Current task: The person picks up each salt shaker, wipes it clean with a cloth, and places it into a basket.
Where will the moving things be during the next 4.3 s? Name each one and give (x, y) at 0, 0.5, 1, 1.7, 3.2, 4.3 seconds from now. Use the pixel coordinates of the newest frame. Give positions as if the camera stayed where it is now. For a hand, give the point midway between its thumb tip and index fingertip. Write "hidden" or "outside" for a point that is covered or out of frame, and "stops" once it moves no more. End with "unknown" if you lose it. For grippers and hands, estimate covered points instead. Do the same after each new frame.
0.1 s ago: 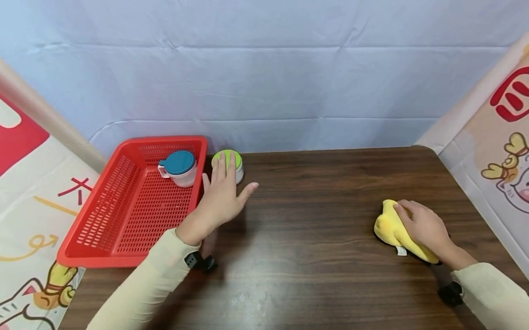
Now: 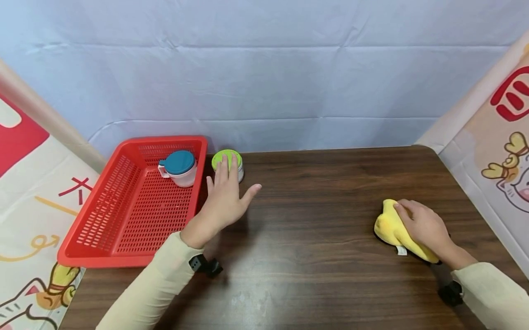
salt shaker with green lid: (228, 166) (228, 166) (228, 166) (228, 166) (231, 171) (246, 175)
left hand: (252, 170) (247, 173) (233, 173) (228, 176) (227, 180) (238, 183)

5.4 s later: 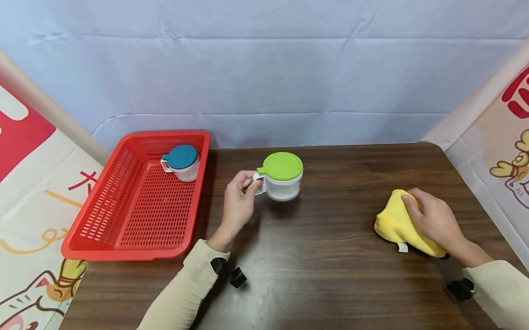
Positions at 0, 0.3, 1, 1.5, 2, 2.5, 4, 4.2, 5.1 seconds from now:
salt shaker with green lid: (283, 175) (289, 175) (294, 171) (299, 168) (309, 166) (317, 161) (316, 161) (317, 163) (314, 171)
yellow cloth: (402, 225) (400, 221) (394, 211) (378, 210) (336, 214) (314, 209) (316, 205) (321, 207) (352, 197)
left hand: (267, 179) (272, 178) (278, 172) (282, 168) (291, 169) (299, 170) (295, 170) stops
right hand: (409, 196) (410, 192) (404, 180) (387, 179) (338, 184) (321, 182) (326, 179) (328, 182) (355, 168)

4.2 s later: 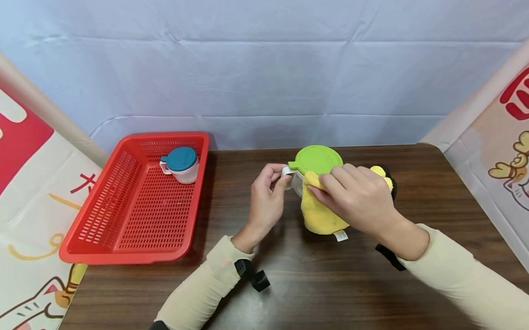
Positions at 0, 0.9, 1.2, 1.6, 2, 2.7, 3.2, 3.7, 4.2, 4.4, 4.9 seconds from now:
salt shaker with green lid: (317, 165) (314, 173) (314, 174) (314, 173) (315, 174) (319, 182) (315, 178) (314, 176) (319, 163) stops
yellow cloth: (322, 210) (352, 199) (354, 196) (356, 191) (356, 189) (360, 185) (371, 189) (347, 212) (308, 214) stops
right hand: (329, 184) (355, 170) (357, 167) (358, 161) (358, 157) (362, 155) (378, 158) (353, 178) (312, 184) stops

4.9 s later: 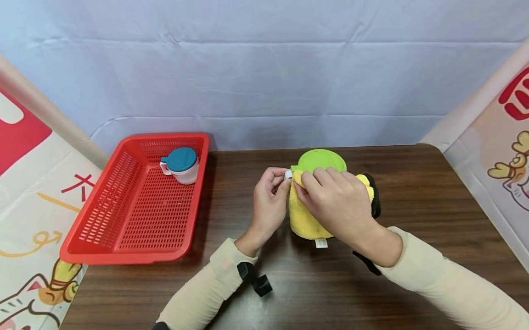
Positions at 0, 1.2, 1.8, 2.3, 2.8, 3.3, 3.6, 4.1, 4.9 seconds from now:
salt shaker with green lid: (321, 162) (316, 169) (315, 174) (317, 176) (315, 175) (313, 176) (312, 176) (317, 167) (320, 162)
yellow cloth: (310, 213) (323, 215) (345, 210) (357, 200) (358, 193) (361, 189) (356, 202) (314, 220) (307, 212)
right hand: (316, 184) (329, 187) (348, 182) (360, 172) (359, 163) (366, 161) (364, 175) (317, 191) (311, 182)

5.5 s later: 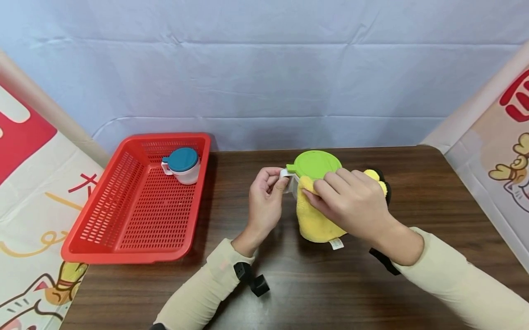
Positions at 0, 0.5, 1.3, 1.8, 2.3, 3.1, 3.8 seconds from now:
salt shaker with green lid: (316, 169) (311, 174) (312, 176) (314, 179) (315, 178) (317, 180) (320, 183)
yellow cloth: (317, 216) (340, 211) (355, 193) (354, 193) (352, 185) (345, 163) (304, 151)
right hand: (323, 190) (345, 183) (356, 162) (361, 164) (356, 157) (334, 146) (308, 151)

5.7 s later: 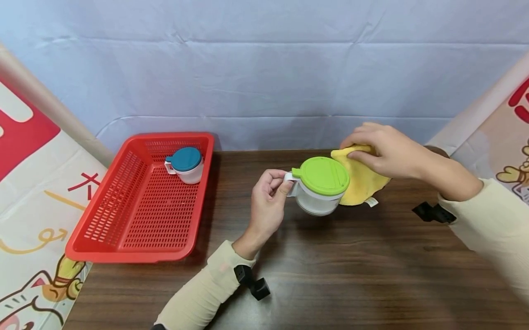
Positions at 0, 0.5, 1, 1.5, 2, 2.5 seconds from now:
yellow cloth: hidden (368, 189) (365, 191) (362, 182) (354, 170) (342, 156)

